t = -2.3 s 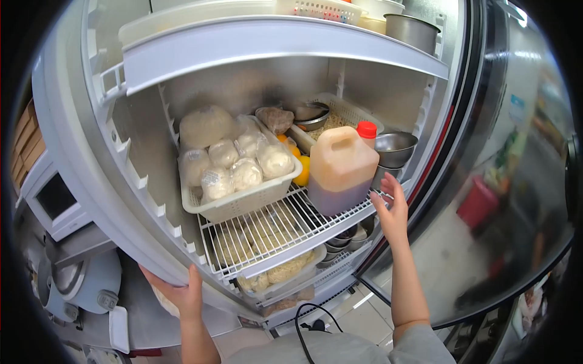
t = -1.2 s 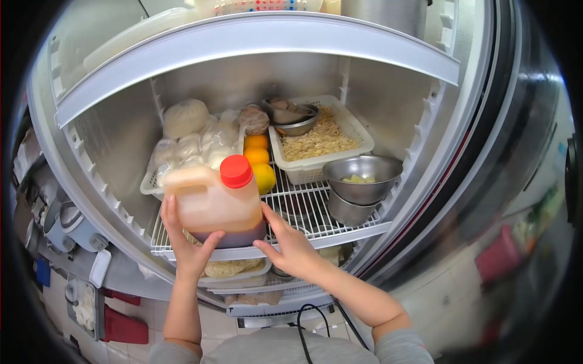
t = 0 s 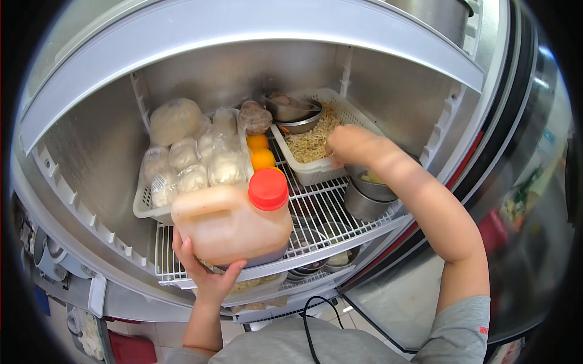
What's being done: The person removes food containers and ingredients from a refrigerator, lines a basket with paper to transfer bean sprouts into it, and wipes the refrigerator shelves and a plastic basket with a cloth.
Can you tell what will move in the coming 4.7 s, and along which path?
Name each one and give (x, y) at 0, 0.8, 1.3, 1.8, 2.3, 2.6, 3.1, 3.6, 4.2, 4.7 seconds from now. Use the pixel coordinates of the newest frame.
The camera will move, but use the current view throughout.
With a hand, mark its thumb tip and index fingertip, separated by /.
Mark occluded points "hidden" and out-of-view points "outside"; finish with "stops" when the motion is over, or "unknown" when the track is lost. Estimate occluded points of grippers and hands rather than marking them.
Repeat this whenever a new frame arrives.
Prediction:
plastic sauce jug with red cap: (233, 224) (233, 228) (233, 228) (233, 228) (233, 228) (233, 228) (233, 228) (233, 228) (245, 229) (309, 323)
shallow steel bowl of dark food: (298, 122) (287, 128) (261, 127) (261, 127) (279, 125) (290, 119) (298, 123) stops
left hand: (244, 261)/(183, 238) (178, 253)/(159, 232) (180, 258)/(166, 245) (185, 256)/(174, 247) (181, 259)/(176, 251) (182, 259)/(177, 251) (185, 261)/(181, 252) (176, 243)/(159, 213) (208, 192)/(192, 164) (296, 335)/(276, 315)
right hand: (336, 155)/(331, 149) (301, 129)/(306, 110) (253, 133)/(239, 112) (279, 116)/(274, 93) (292, 117)/(287, 99) (295, 112)/(294, 96) (299, 93)/(286, 82) (265, 149)/(262, 140) (371, 229)/(365, 214) (390, 290)/(388, 281)

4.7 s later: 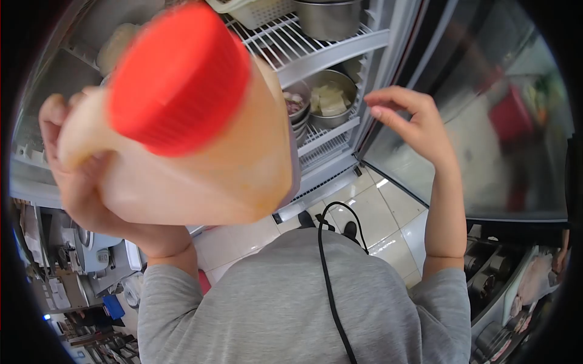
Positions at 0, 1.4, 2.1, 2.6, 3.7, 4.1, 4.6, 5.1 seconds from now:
plastic sauce jug with red cap: (187, 146) (328, 149) (317, 154) stops
steel bowl of sliced meat and carrot: outside outside outside outside outside (173, 62) (156, 70) (144, 75)
shallow steel bowl of dark food: outside outside outside outside outside (202, 91) (191, 92) (182, 96)
left hand: (102, 142)/(86, 118) (311, 127)/(314, 126) (317, 176)/(320, 180) (237, 200)/(238, 191) (102, 116)/(127, 102) (121, 92)/(155, 78) (130, 117)/(140, 108) (127, 125)/(129, 107)
right hand: (377, 113)/(373, 102) (413, 266)/(416, 264) (402, 213)/(405, 207) (194, 76)/(192, 43) outside (207, 18)/(213, 26) (205, 58)/(199, 58) (196, 77)/(195, 74)

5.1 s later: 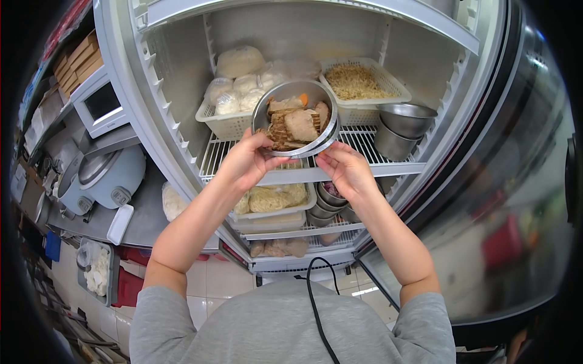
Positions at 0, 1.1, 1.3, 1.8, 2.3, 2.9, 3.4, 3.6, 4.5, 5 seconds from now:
steel bowl of sliced meat and carrot: (294, 117) (196, 194) (179, 231) (213, 250) (274, 249) (339, 274) (365, 285) (348, 284) (259, 223) outside
shallow steel bowl of dark food: (305, 148) (231, 198) (209, 231) (238, 250) (282, 269) (342, 294) (365, 303) (349, 302) (277, 260) outside
plastic-wrapped meat: (304, 69) (300, 67) (303, 66) (315, 57) (305, 226) (344, 261) (370, 270) (351, 268) (282, 173) hidden
left hand: (268, 139)/(270, 128) (173, 226)/(177, 201) (164, 262)/(165, 238) (196, 271)/(194, 253) (257, 255)/(257, 232) (321, 286)/(320, 259) (343, 292)/(339, 265) (328, 295)/(320, 268) (187, 221)/(209, 166) unknown
right hand: (330, 147)/(324, 143) (303, 79)/(295, 59) (298, 74)/(299, 56) (318, 43)/(322, 41) (324, 236)/(327, 207) (378, 268)/(379, 250) (388, 288)/(387, 269) (369, 289)/(368, 269) (272, 280)/(365, 195) unknown

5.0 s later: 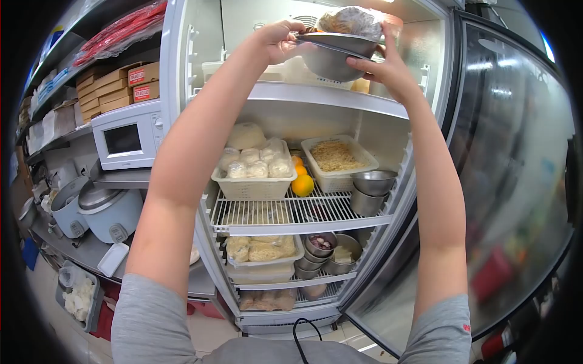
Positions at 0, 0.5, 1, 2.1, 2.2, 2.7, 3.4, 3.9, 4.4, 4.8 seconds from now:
steel bowl of sliced meat and carrot: (338, 44) (351, 68) hidden hidden hidden hidden hidden hidden hidden hidden
shallow steel bowl of dark food: (333, 65) (344, 80) (345, 80) (345, 80) (345, 80) hidden hidden hidden hidden hidden
plastic-wrapped meat: (352, 23) (353, 54) hidden hidden hidden hidden hidden hidden hidden hidden
white basket of bean sprouts: (336, 157) (336, 157) (336, 157) (346, 141) (342, 133) (324, 178) (228, 300) (188, 325) (193, 331) (203, 332)
left hand: (305, 27)/(308, 40) (339, 58)/(313, 65) (328, 163)/(334, 152) (341, 129)/(339, 128) (332, 121)/(328, 121) (300, 174)/(287, 173) (198, 327)/(191, 305) (172, 353)/(163, 335) (175, 355)/(169, 340) (185, 358)/(178, 341)
right hand: (351, 66)/(383, 29) (379, 83)/(377, 66) (383, 186)/(389, 177) (380, 191)/(388, 184) (381, 193)/(388, 187) (392, 176)/(356, 180) (281, 307)/(277, 277) (175, 331)/(167, 307) (197, 336)/(185, 323) (178, 318)/(173, 309)

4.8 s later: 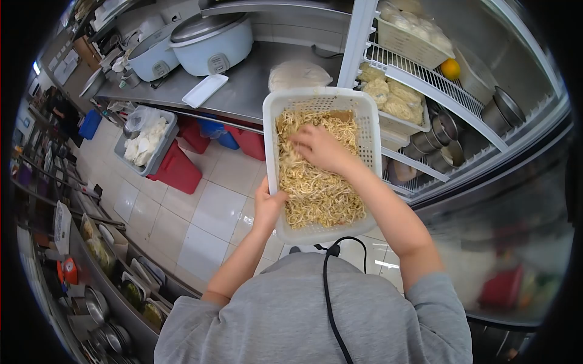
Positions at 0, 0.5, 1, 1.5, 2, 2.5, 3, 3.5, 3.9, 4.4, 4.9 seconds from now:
white basket of bean sprouts: (322, 167) (316, 162) (318, 162) (319, 164) (306, 158) (303, 161) (269, 167) (265, 125) (293, 67) stops
left hand: (286, 196)/(284, 173) (280, 192)/(278, 169) (284, 190)/(281, 168) (284, 191)/(282, 167) (273, 188)/(270, 163) (270, 191)/(266, 166) (237, 196)/(230, 174) (202, 167)/(204, 162) (222, 246)/(223, 244) (253, 301)/(255, 303) (249, 312)/(248, 314)
right hand: (301, 143)/(297, 132) (339, 145)/(324, 134) (318, 132)/(300, 129) (309, 103)/(304, 100) (337, 109)/(325, 106) (325, 125)/(317, 119) (319, 171)/(316, 153) (306, 145)/(300, 132) (300, 85)/(305, 77) (263, 156)/(264, 158) (238, 180)/(235, 179)

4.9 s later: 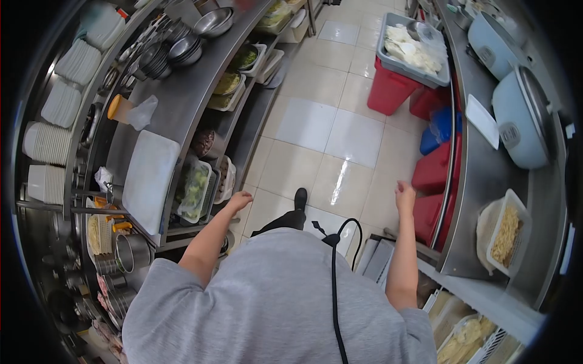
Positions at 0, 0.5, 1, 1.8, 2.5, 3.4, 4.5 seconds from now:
empty white plastic basket: hidden hidden hidden (271, 65) (295, 44) outside outside
left hand: (252, 198)/(250, 196) (234, 82)/(233, 80) (255, 29)/(252, 21) (247, 35)/(252, 28) (250, 31)/(253, 26) outside outside
right hand: (401, 185)/(402, 180) (370, 119)/(372, 121) (338, 87)/(342, 88) (270, 54)/(270, 56) (312, 47)/(313, 48) outside unknown

